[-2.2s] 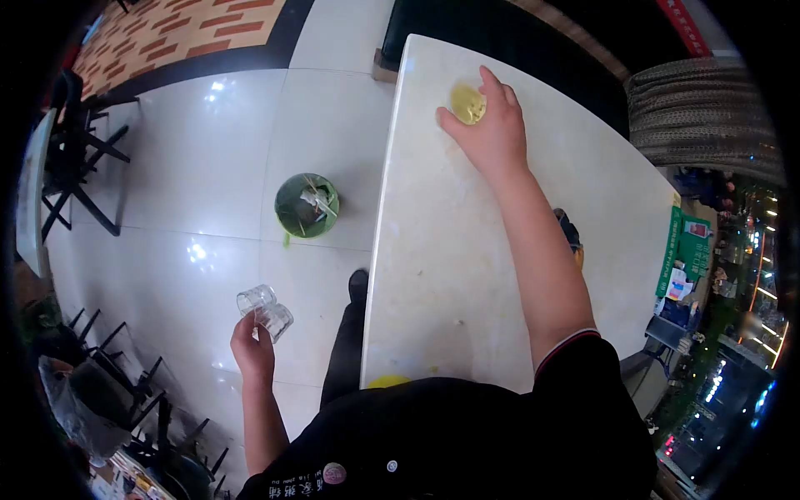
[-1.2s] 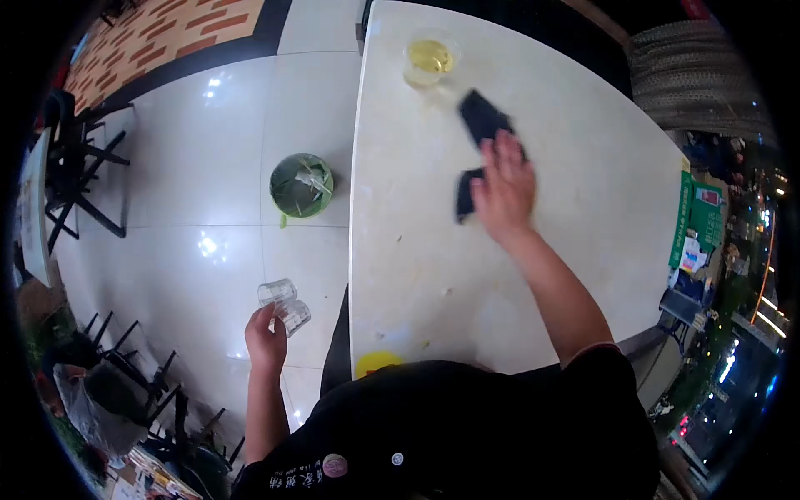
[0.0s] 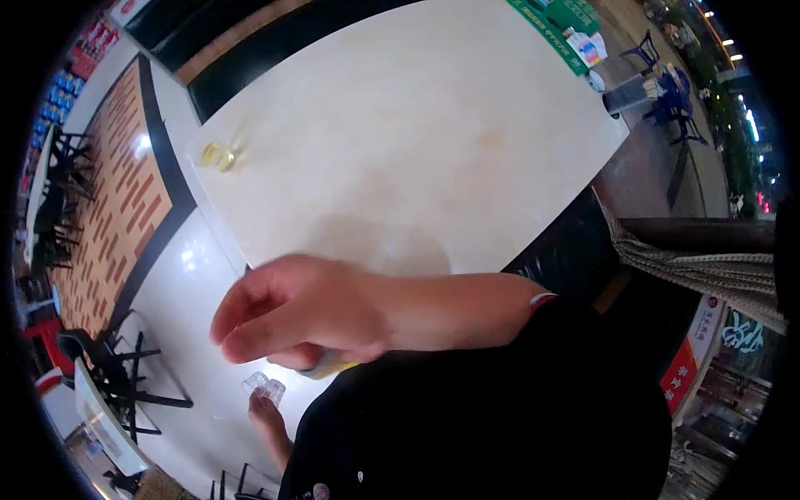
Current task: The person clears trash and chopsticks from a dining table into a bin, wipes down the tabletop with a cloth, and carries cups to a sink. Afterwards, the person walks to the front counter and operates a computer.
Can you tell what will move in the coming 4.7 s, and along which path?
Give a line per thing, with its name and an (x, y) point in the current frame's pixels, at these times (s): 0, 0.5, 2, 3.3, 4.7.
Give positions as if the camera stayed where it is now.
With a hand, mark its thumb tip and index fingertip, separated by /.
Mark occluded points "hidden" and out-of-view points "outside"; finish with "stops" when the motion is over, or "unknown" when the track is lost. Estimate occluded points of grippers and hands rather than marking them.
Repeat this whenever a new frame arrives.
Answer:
pair of small clear glasses: (264, 387) (287, 377) (239, 406) (246, 413) (247, 374)
yellow and dark gray cloth: (322, 364) (467, 204) (324, 301) (264, 285) (382, 139)
left hand: (261, 396)/(257, 387) (285, 388)/(284, 382) (234, 416)/(232, 407) (244, 423)/(241, 415) (242, 381)/(242, 374)
right hand: (236, 340)/(229, 334) (448, 209)/(467, 174) (335, 320)/(332, 262) (248, 279)/(249, 272) (390, 142)/(396, 125)

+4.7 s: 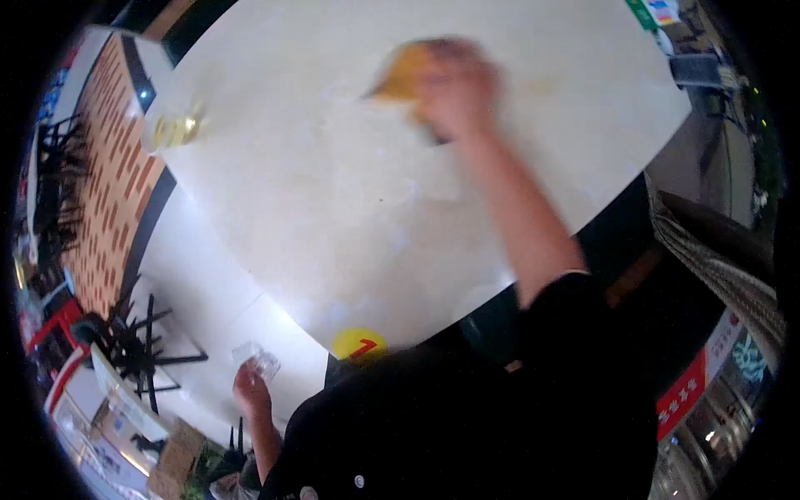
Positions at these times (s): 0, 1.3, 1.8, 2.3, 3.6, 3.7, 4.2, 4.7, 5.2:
pair of small clear glasses: (256, 360) (260, 356) (281, 358) (244, 388) (127, 345) (110, 331) (58, 245) (36, 187) hidden
clear plastic tea cup: (172, 130) (172, 130) (172, 130) (172, 130) (124, 135) (98, 145) (49, 134) hidden hidden
yellow and dark gray cloth: (415, 81) (526, 224) (603, 188) (379, 377) (158, 151) (124, 160) (58, 134) hidden hidden
left hand: (251, 370)/(251, 360) (254, 367)/(251, 358) (278, 370)/(276, 360) (244, 396)/(240, 388) (128, 353)/(127, 348) (111, 337)/(110, 332) (58, 251)/(59, 247) (35, 191)/(37, 190) unknown
right hand: (424, 82)/(432, 59) (530, 229)/(556, 205) (612, 195)/(610, 200) (378, 377)/(391, 357) (137, 120)/(148, 98) (106, 129)/(116, 111) (53, 122)/(57, 112) unknown

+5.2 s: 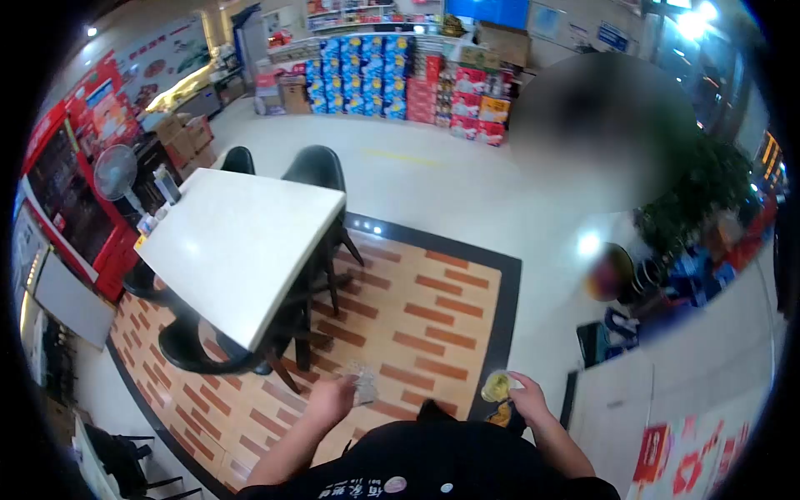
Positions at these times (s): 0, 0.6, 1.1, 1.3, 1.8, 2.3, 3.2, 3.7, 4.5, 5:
pair of small clear glasses: (361, 384) (374, 180) (337, 125) (314, 118) hidden hidden (232, 99) (223, 93) (213, 90) (221, 86)
clear plastic tea cup: (498, 386) (472, 188) (404, 117) (373, 100) hidden hidden (254, 85) (243, 84) hidden hidden
yellow and dark gray cloth: (502, 416) (477, 201) (415, 121) (381, 104) hidden hidden (257, 84) (246, 83) hidden hidden
left hand: (352, 387)/(355, 381) (370, 185)/(372, 183) (336, 126)/(336, 126) (313, 118)/(313, 119) unknown
right hand: (511, 394)/(508, 374) (478, 189)/(476, 184) (411, 115)/(406, 114) (378, 99)/(374, 98) unknown

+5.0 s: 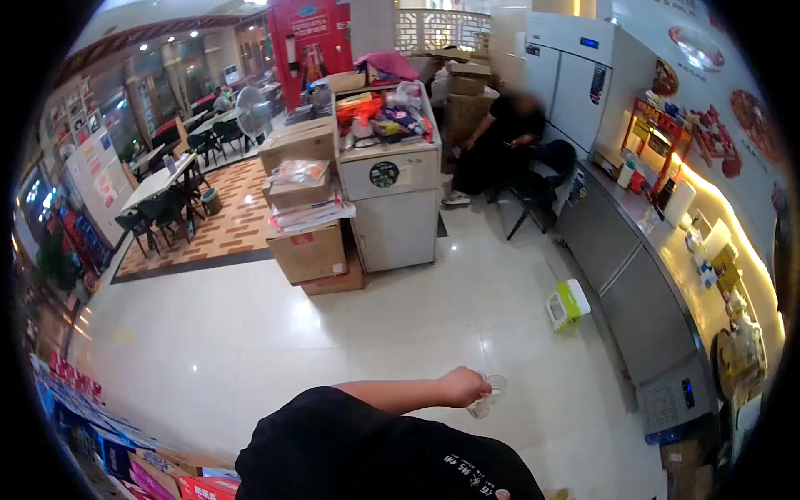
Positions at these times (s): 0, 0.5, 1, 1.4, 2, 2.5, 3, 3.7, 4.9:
pair of small clear glasses: (517, 465) outside outside hidden hidden hidden hidden hidden hidden

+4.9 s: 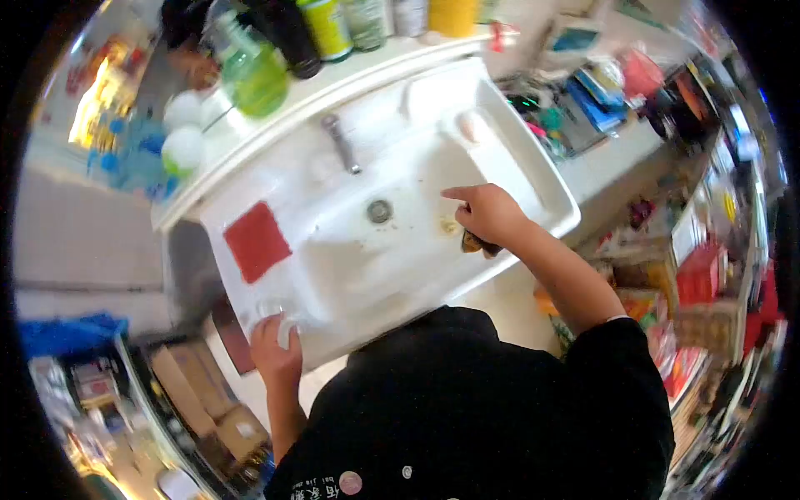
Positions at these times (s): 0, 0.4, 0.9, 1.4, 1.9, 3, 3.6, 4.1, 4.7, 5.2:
clear plastic tea cup: (451, 222) (550, 382) (553, 498) outside outside hidden hidden hidden hidden hidden
yellow and dark gray cloth: (480, 242) (536, 414) outside outside outside outside outside (583, 459) (607, 361) (647, 222)
left hand: (291, 331)/(281, 317) (411, 352)/(418, 338) (560, 449)/(571, 444) (589, 485)/(593, 483) outside outside outside outside (551, 403)/(550, 389) (640, 232)/(637, 218)
right hand: (468, 211)/(454, 200) (557, 392)/(565, 373) outside/(558, 498) outside outside outside (605, 499)/(598, 498) (589, 453)/(580, 450) (611, 357)/(600, 359) (664, 213)/(652, 212)

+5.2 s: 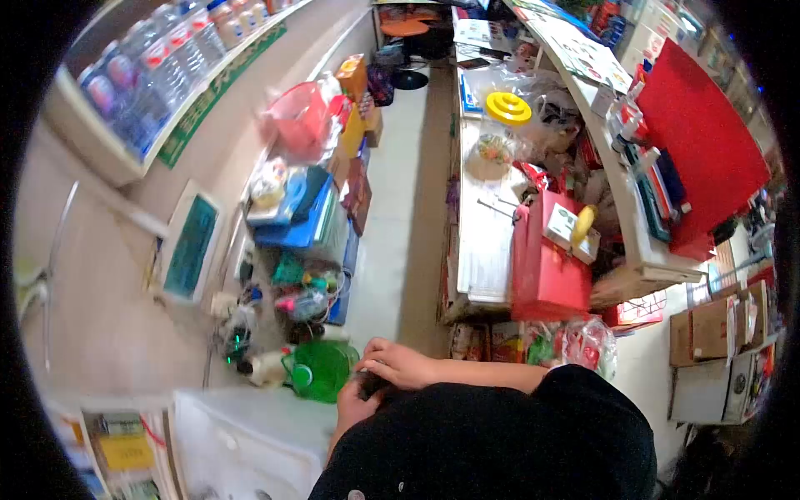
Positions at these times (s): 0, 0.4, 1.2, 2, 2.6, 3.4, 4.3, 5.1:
yellow and dark gray cloth: (372, 385) (365, 221) (383, 61) (391, 11) outside outside hidden hidden
left hand: (384, 388)/(370, 373) (351, 234)/(350, 235) (381, 57)/(384, 57) (388, 8)/(390, 10) outside/(397, 0) outside (395, 0)/(395, 2) (392, 7)/(394, 9)
right hand: (370, 368)/(364, 369) (374, 206)/(370, 209) (404, 62)/(402, 71) (425, 6)/(425, 10) outside outside outside outside

